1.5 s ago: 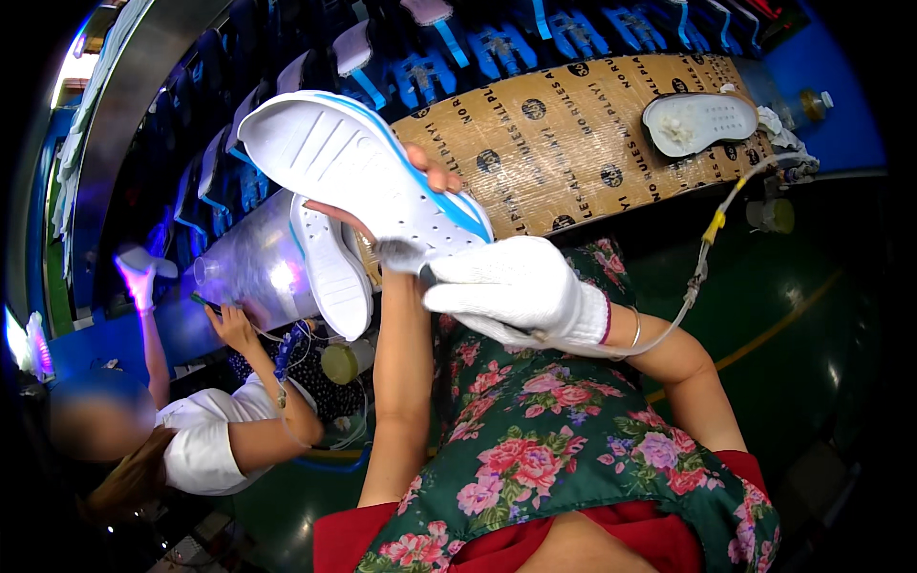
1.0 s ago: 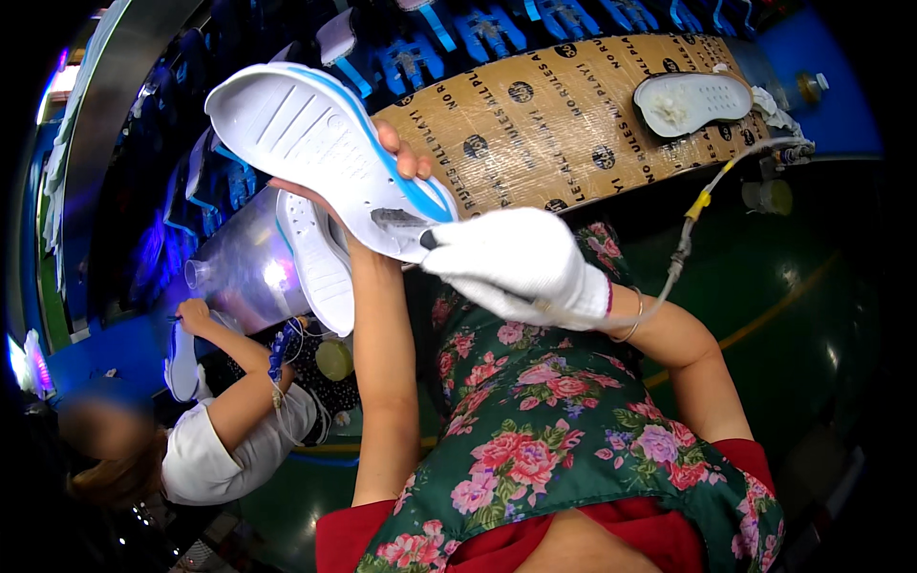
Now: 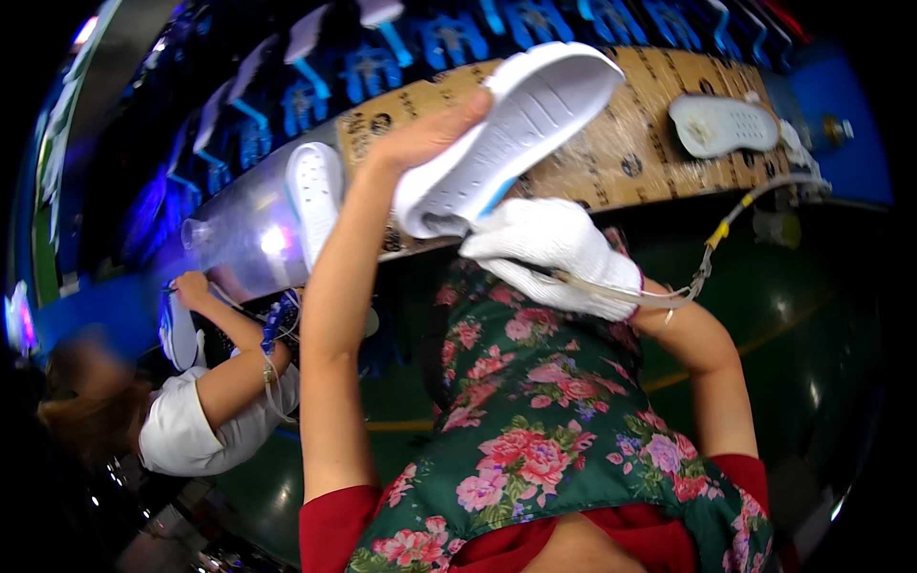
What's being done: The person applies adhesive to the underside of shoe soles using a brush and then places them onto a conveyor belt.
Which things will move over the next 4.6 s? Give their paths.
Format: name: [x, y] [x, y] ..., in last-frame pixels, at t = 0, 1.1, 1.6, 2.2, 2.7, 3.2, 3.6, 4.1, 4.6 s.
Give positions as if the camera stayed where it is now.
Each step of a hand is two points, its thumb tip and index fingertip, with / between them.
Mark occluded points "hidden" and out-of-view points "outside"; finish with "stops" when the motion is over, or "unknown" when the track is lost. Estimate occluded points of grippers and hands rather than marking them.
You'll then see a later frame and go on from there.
glue brush with feed tube: [473, 229] [470, 173] [440, 149] [455, 154] [467, 177] [461, 228] [486, 223] [471, 284] [484, 247]
white sole with blue stripe: [502, 140] [453, 196] [471, 169] [446, 150] [425, 138] [409, 133] [422, 115] [458, 100] [522, 117]
left hand: [480, 93]/[491, 118] [391, 222]/[473, 174] [428, 220]/[492, 172] [413, 198]/[485, 149] [375, 181]/[473, 119] [356, 170]/[467, 103] [362, 163]/[481, 98] [353, 122]/[509, 112] [389, 92]/[517, 94]
right hand: [489, 263]/[475, 250] [500, 192]/[486, 163] [467, 208]/[446, 172] [476, 208]/[465, 176] [485, 225]/[478, 195] [492, 259]/[477, 237] [510, 259]/[503, 241] [504, 306]/[490, 294] [510, 295]/[496, 278]

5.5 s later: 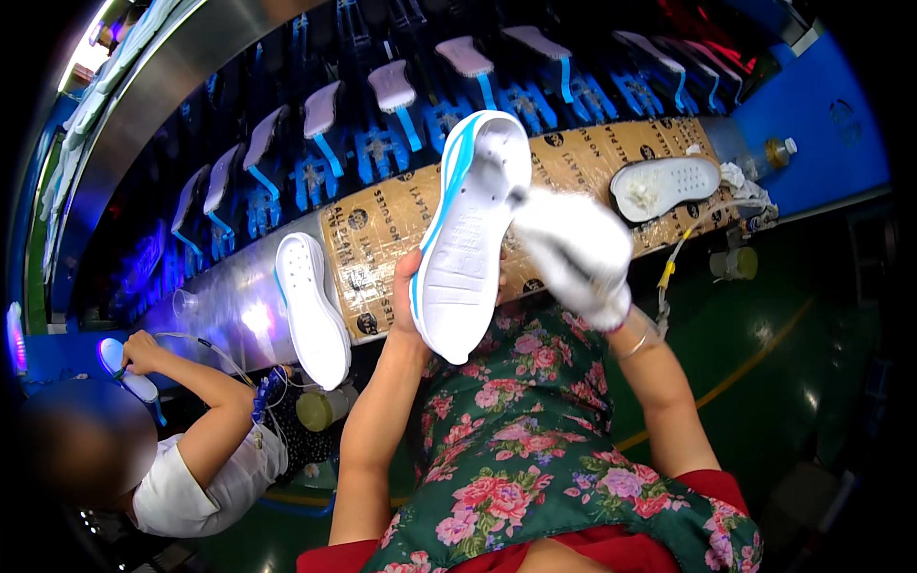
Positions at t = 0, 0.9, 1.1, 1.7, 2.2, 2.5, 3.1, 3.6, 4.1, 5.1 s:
glue brush with feed tube: [521, 201] [578, 245] [552, 250] [547, 236] [519, 259] [451, 290] [432, 240] [404, 304] [423, 290] [430, 338]
white sole with blue stripe: [467, 236] outside outside outside outside outside hidden hidden hidden hidden
white sole with blue stripe: hidden hidden hidden hidden [422, 338] [472, 356] [449, 297] [418, 284] [388, 269] [369, 232]
left hand: [405, 245]/[476, 226] outside outside outside [378, 253]/[389, 247] [411, 322]/[484, 312] [391, 305]/[450, 253] [366, 302]/[415, 250] [330, 283]/[414, 237] [300, 252]/[396, 222]
right hand: [530, 232]/[521, 218] [593, 250]/[593, 240] [569, 252]/[565, 243] [565, 237]/[564, 227] [548, 264]/[543, 245] [482, 302]/[470, 292] [452, 281]/[433, 263] [446, 330]/[424, 315] [446, 333]/[427, 318] [455, 373]/[441, 354]

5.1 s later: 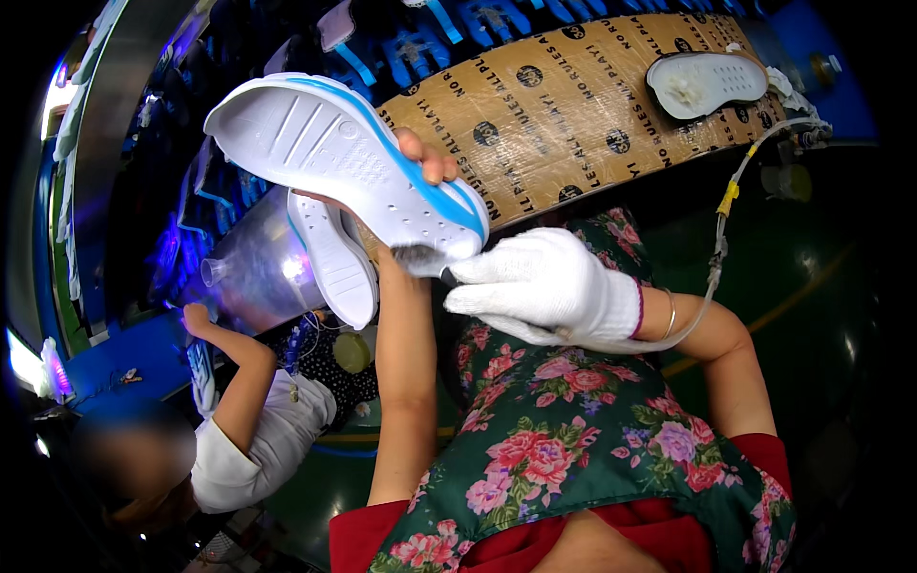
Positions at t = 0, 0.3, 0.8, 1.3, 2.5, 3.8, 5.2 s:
glue brush with feed tube: [449, 274] [457, 261] [458, 284] [477, 253] [515, 198] [452, 184] [491, 227]
white sole with blue stripe: [351, 165] [376, 139] [488, 149] [517, 192] [476, 171] [442, 140] [441, 121]
left hand: [295, 201]/[390, 145] [289, 169]/[414, 105] [424, 102]/[498, 120] [557, 146]/[527, 150] [401, 213]/[476, 139] [401, 195]/[490, 120] [341, 149]/[495, 114]
right hand: [483, 311]/[462, 292] [488, 291]/[466, 283] [488, 301]/[471, 291] [505, 273]/[489, 264] [545, 234]/[533, 210] [487, 228]/[470, 200] [517, 269]/[504, 254]

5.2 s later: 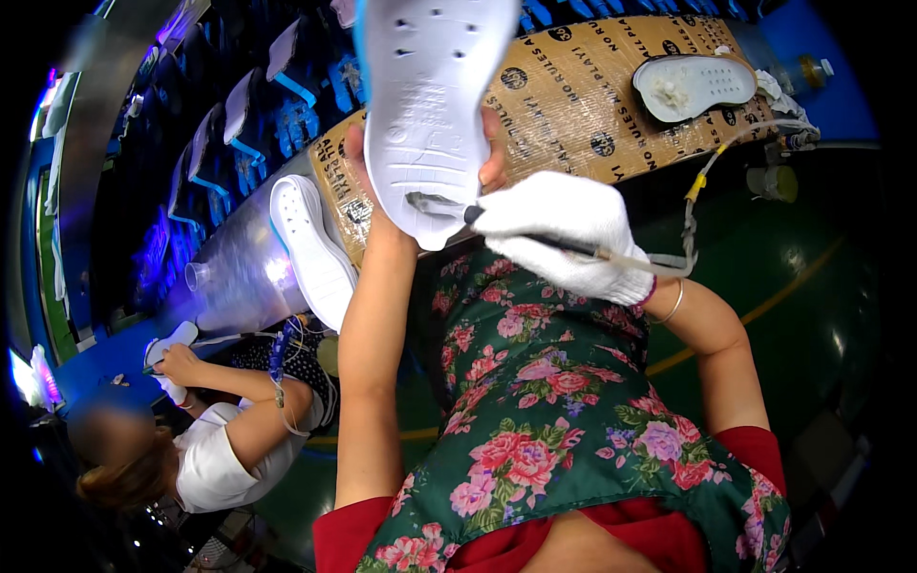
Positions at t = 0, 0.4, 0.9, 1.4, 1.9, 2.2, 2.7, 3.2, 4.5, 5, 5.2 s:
glue brush with feed tube: [473, 215] [470, 228] [503, 165] [552, 190] [624, 146] [583, 150] [562, 145] [618, 114] [422, 177] [417, 264] [418, 230]
white sole with blue stripe: [427, 107] [479, 93] [461, 102] [469, 124] outside hidden hidden hidden hidden hidden hidden
white sole with blue stripe: hidden hidden hidden hidden hidden hidden hidden [315, 241] [439, 218] [396, 199] [367, 188]
left hand: [330, 134]/[480, 105] [358, 93]/[502, 90] [383, 108]/[486, 89] [395, 156]/[473, 122] [89, 263]/outside unknown
right hand: [498, 258]/[484, 241] [496, 270]/[476, 259] [532, 189]/[523, 166] [583, 201]/[571, 178] [644, 154]/[641, 139] [599, 152]/[597, 140] [582, 144]/[579, 131] [639, 119]/[631, 95] [456, 234]/[429, 211] [450, 289]/[429, 273] [451, 276]/[426, 263]

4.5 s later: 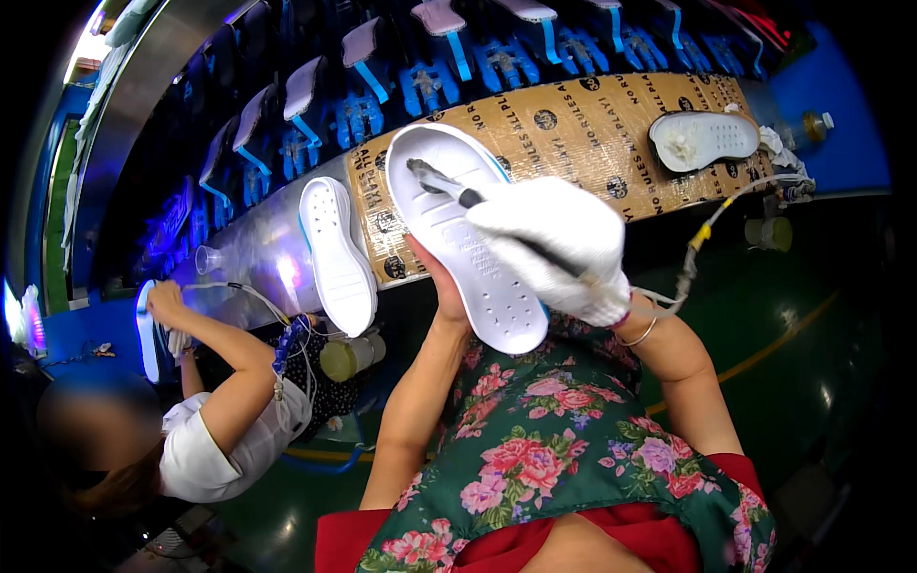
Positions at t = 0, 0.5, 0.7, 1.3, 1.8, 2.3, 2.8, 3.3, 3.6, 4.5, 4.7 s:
glue brush with feed tube: [470, 199] [453, 278] [456, 247] [464, 256] [461, 292] [471, 275] [523, 241] [524, 201] [500, 207] [457, 188] [442, 210]
white sole with blue stripe: [466, 241] [432, 218] [409, 203] [389, 172] [440, 155] [509, 185] [491, 177] [493, 211] [473, 201] [454, 186] [458, 186]
left hand: [399, 236]/[461, 187] [356, 228]/[470, 189] [338, 221]/[455, 174] [310, 192]/[421, 137] [341, 139]/[480, 121] [489, 128]/[524, 161] [476, 114]/[514, 129] [483, 208]/[502, 178] [408, 241]/[474, 189] [433, 226]/[496, 182] [432, 223]/[496, 181]
right hand: [492, 254]/[474, 230] [480, 304]/[465, 287] [480, 293]/[462, 278] [481, 297]/[467, 284] [487, 326]/[468, 312] [494, 304]/[481, 292] [544, 249]/[533, 230] [547, 212]/[539, 199] [528, 237]/[519, 214] [480, 229]/[473, 194] [468, 242]/[458, 212]

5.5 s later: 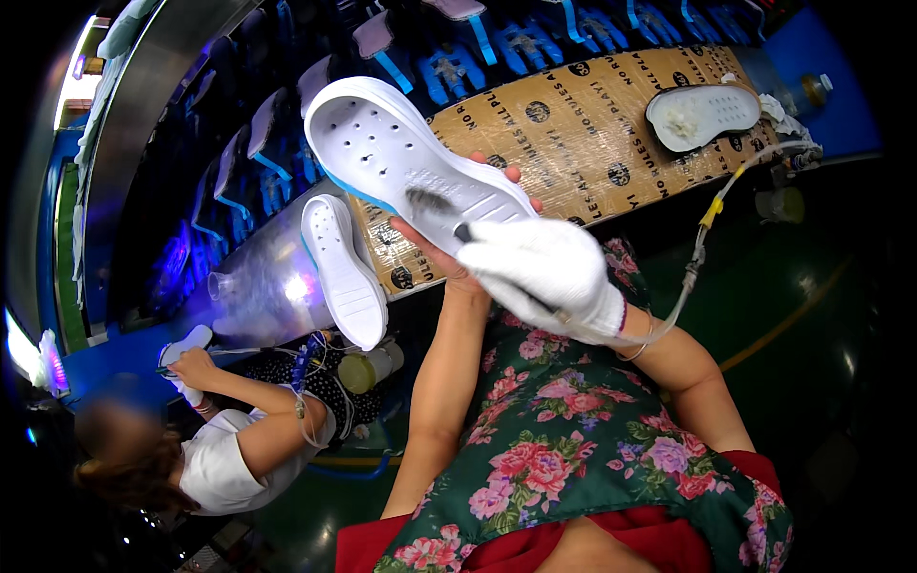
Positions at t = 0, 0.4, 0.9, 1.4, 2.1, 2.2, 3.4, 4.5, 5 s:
glue brush with feed tube: [464, 232] [471, 269] [488, 277] [489, 285] [498, 271] [508, 254] [578, 184] [533, 207] [464, 227]
white sole with blue stripe: [423, 179] [407, 178] [427, 151] [480, 149] [472, 137] [474, 136] hidden hidden hidden
white sole with blue stripe: hidden hidden hidden hidden hidden hidden hidden [479, 296] [475, 262]
left hand: [379, 228]/[473, 156] [363, 222]/[459, 150] [359, 202]/[465, 134] [367, 164]/[511, 148] [390, 153]/[499, 131] [393, 157]/[495, 133] unknown
right hand: [489, 274]/[472, 256] [502, 295]/[488, 280] [515, 303]/[500, 293] [519, 310]/[503, 300] [525, 281]/[515, 261] [532, 264]/[522, 243] [594, 186]/[590, 174] [571, 209]/[562, 185] [499, 243]/[484, 225]

